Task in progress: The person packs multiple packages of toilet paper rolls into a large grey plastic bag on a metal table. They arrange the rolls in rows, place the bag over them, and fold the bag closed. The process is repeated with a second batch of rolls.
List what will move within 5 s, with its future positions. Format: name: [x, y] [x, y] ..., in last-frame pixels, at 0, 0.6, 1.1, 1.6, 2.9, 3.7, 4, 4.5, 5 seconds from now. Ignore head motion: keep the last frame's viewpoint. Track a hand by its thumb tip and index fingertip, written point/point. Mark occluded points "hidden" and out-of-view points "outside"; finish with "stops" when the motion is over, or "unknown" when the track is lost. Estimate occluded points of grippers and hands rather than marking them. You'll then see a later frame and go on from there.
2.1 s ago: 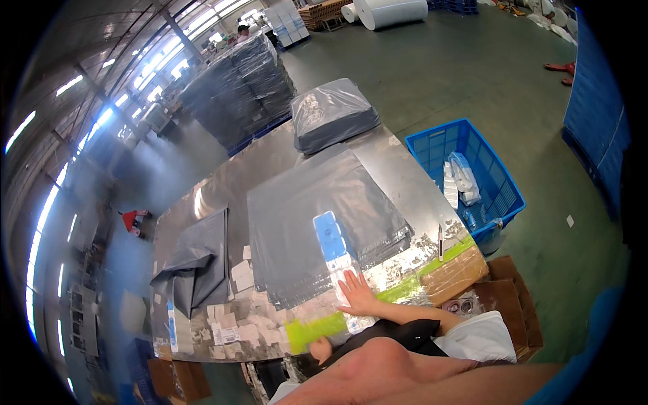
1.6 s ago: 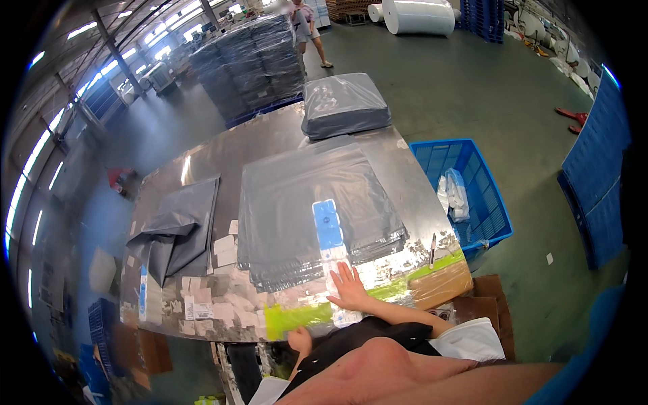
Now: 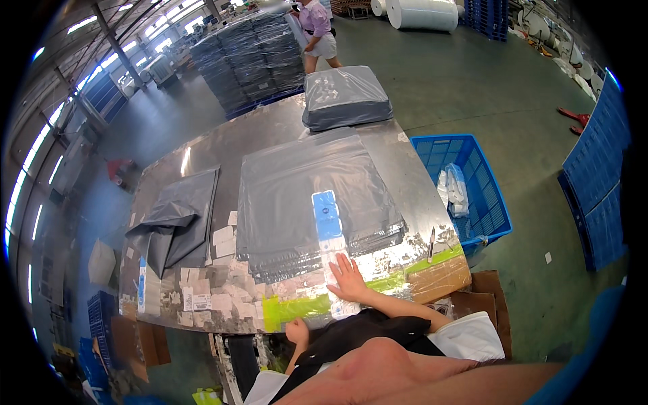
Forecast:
long white and blue toilet paper pack: hidden hidden hidden hidden outside outside outside outside [218, 385]
left hand: [297, 318]/[299, 325] [298, 318]/[300, 325] [301, 316]/[302, 323] [305, 316]/[307, 323] [374, 381]/[378, 382] [352, 372]/[354, 372] [347, 373]/[348, 373] [256, 379]/[252, 380] [259, 386]/[226, 378]

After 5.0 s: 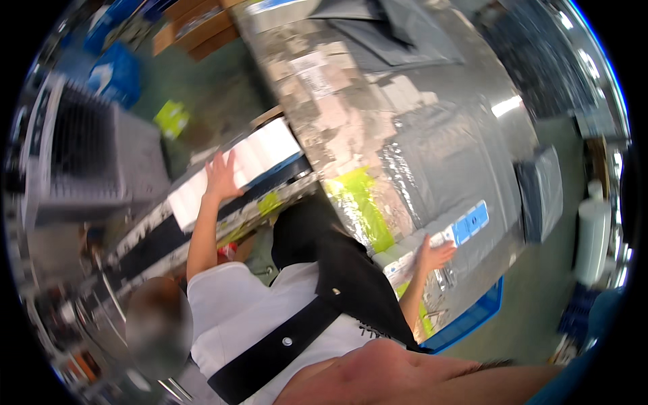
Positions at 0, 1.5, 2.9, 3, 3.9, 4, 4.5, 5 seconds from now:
long white and blue toilet paper pack: [235, 172] [444, 215] [438, 213] stops
left hand: [241, 193]/[231, 151] [396, 223]/[402, 203] [396, 247]/[413, 232] stops

